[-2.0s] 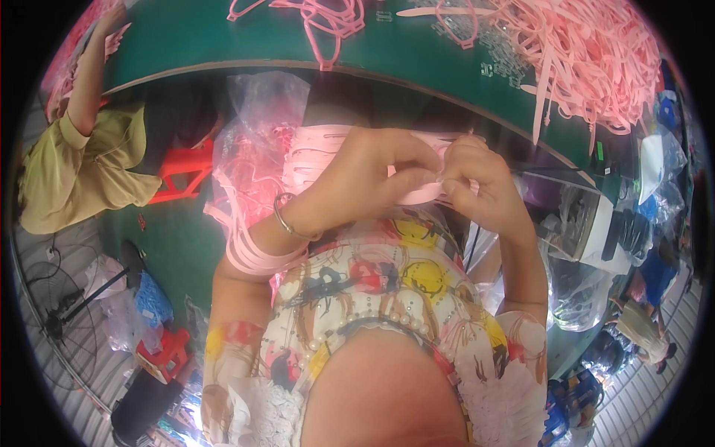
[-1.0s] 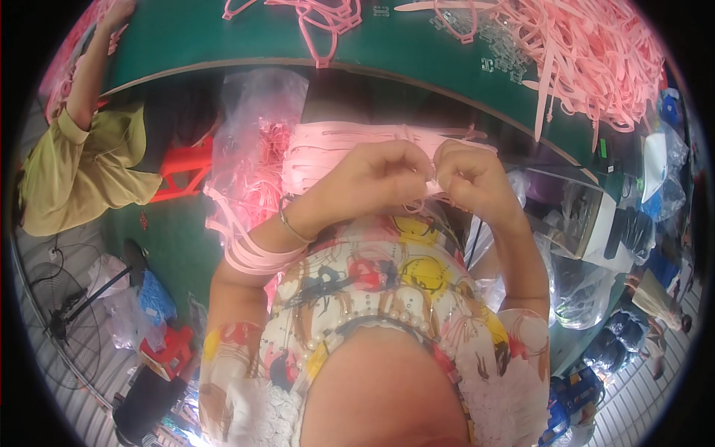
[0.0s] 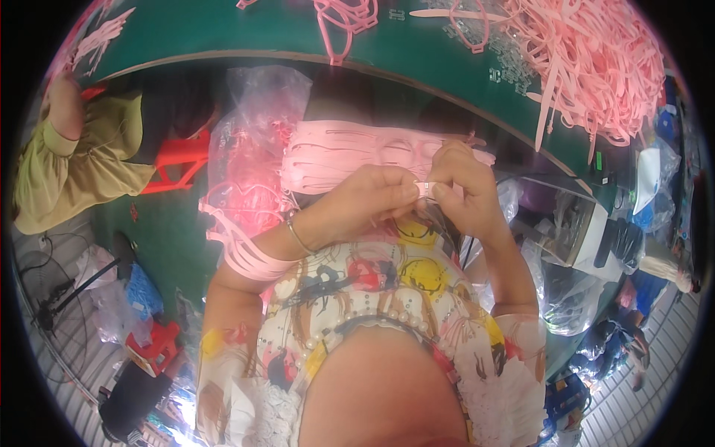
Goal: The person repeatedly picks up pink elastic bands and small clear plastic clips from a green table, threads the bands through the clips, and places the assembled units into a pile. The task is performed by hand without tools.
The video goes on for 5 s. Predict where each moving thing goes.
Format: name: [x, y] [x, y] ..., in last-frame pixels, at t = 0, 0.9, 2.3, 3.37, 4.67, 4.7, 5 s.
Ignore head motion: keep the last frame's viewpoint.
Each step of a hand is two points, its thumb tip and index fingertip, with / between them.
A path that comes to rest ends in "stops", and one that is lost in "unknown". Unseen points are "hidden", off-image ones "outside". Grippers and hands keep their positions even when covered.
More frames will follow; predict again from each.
pink elastic band: [425, 189] [413, 182] [378, 150] [290, 137] [335, 172] stops
small clear plastic clip: [425, 188] [413, 181] [384, 141] [273, 122] [348, 162] stops
left hand: [415, 188]/[420, 203] [399, 181]/[402, 186] [362, 167]/[371, 174] [278, 147]/[296, 130] [320, 203]/[318, 189] [320, 203]/[318, 190] [315, 200]/[312, 186]
right hand: [430, 192]/[430, 185] [415, 193]/[414, 173] [393, 145]/[394, 120] [335, 184]/[330, 147] [346, 182]/[338, 155] stops

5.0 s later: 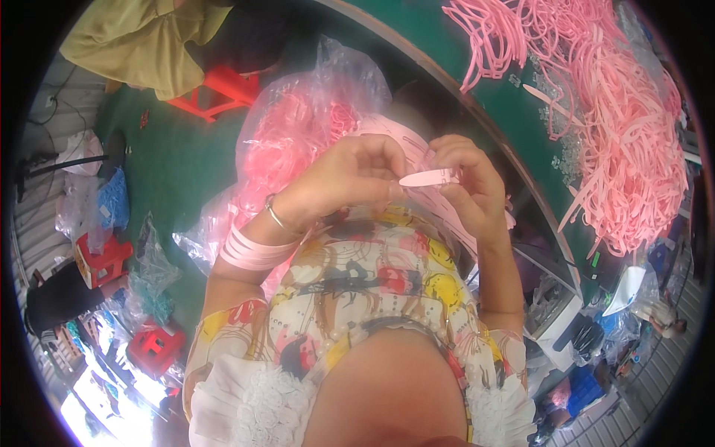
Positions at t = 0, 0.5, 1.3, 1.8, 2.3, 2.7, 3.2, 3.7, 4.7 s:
pink elastic band: [429, 178] [428, 181] [412, 185] [408, 185] [410, 192] [405, 188] [404, 184] [414, 191] [425, 190]
small clear plastic clip: [449, 175] [432, 181] [426, 184] [422, 185] [414, 192] [414, 189] [413, 188] hidden hidden
left hand: [400, 190]/[400, 177] [412, 185]/[417, 183] [422, 194]/[423, 190] [412, 193]/[413, 189] [406, 200]/[403, 193] [402, 196]/[407, 191] [405, 192]/[407, 191] [408, 192]/[411, 199] [405, 194]/[403, 197]
right hand: [435, 191]/[440, 165] [426, 196]/[433, 171] [423, 200]/[429, 179] [437, 191]/[444, 171] [428, 208]/[430, 197] [428, 194]/[431, 184] [418, 208]/[421, 183] [414, 207]/[421, 182] [438, 202]/[439, 179]

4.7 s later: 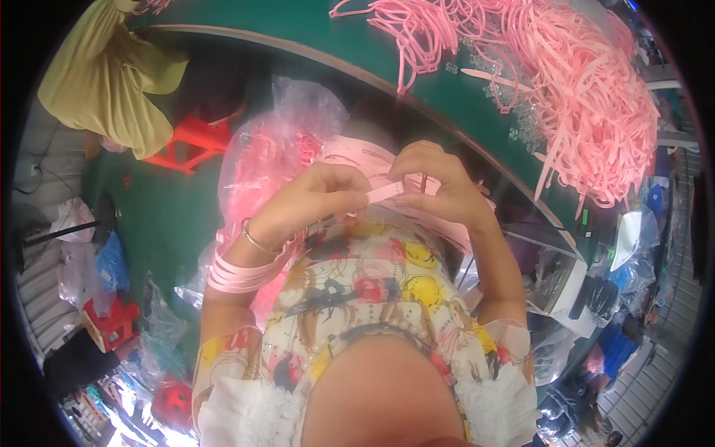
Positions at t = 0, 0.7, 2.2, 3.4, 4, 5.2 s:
pink elastic band: [385, 192] [373, 196] [386, 215] [307, 133] [290, 208] hidden
left hand: [365, 200]/[366, 203] [360, 199]/[370, 194] [382, 223]/[383, 203] [309, 121]/[324, 102] [432, 197]/[442, 190] [349, 72]/[345, 61]
right hand: [401, 201]/[397, 179] [379, 202]/[370, 182] [395, 212]/[395, 220] [313, 188]/[304, 178] [301, 189]/[303, 181] [410, 122]/[415, 115]

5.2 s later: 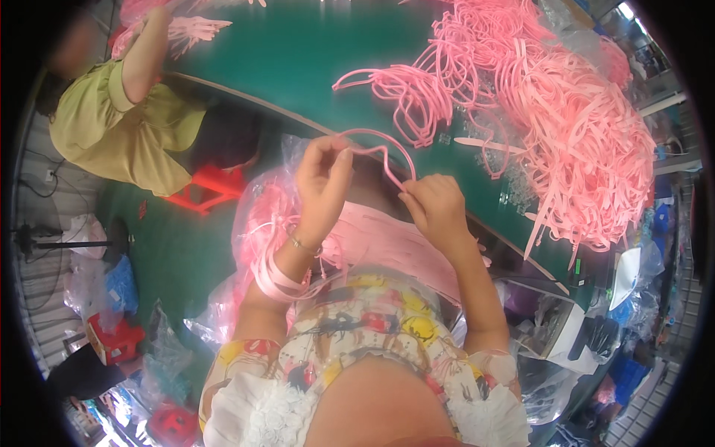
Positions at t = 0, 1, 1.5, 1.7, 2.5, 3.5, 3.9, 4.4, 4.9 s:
thin pink loop frame: [380, 151] [358, 251] hidden hidden hidden [385, 288] [381, 287] [390, 269] [355, 274]
pink elastic band: hidden hidden hidden hidden [439, 290] [407, 269] [399, 269] [398, 255] [387, 253]
left hand: [350, 154]/[346, 143] [392, 281]/[391, 279] [388, 270]/[389, 267] [377, 252]/[380, 250] [400, 270]/[397, 267] [389, 268]/[393, 274] [384, 267]/[387, 272] [389, 253]/[389, 249] [363, 251]/[366, 253]
right hand: [404, 196]/[409, 189] [456, 261]/[457, 252] [455, 259]/[455, 256] [462, 257]/[464, 254] [442, 290]/[445, 285] [412, 267]/[408, 274] [404, 265]/[402, 274] [400, 256]/[406, 253] [405, 246]/[403, 254]

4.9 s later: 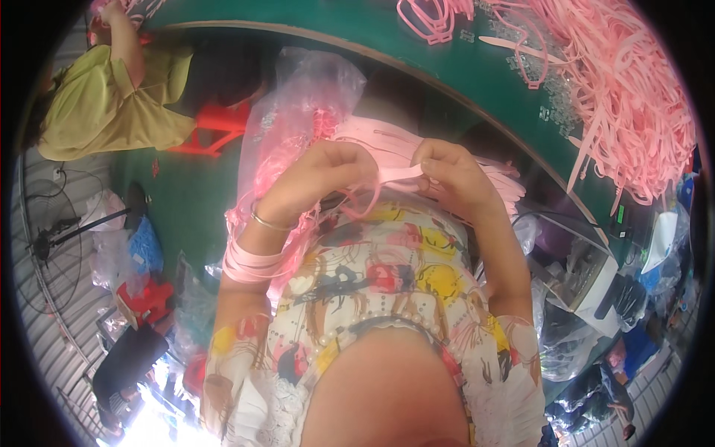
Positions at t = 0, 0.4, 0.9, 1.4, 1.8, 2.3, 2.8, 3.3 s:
thin pink loop frame: [360, 201] [359, 205] [364, 208] [405, 190] [400, 178] [383, 200] [366, 222] hidden
pink elastic band: [399, 173] [402, 180] [402, 190] [419, 212] [419, 200] [399, 198] [396, 211] [399, 198]
small clear plastic clip: hidden hidden [545, 113] [545, 112] [473, 146] [394, 184] [387, 192] [396, 195]
left hand: [368, 171]/[373, 174] [374, 185]/[369, 197] [376, 202]/[366, 209] [401, 217]/[394, 222] [401, 209]/[393, 215] [386, 202]/[388, 208] [378, 204]/[380, 215] [384, 199]/[396, 186]
right hand: [422, 164]/[420, 174] [427, 166]/[417, 167] [426, 176]/[414, 173] [546, 120]/[547, 110] [481, 147]/[483, 141] [407, 188]/[406, 177] [407, 204]/[402, 198] [412, 197]/[411, 194]

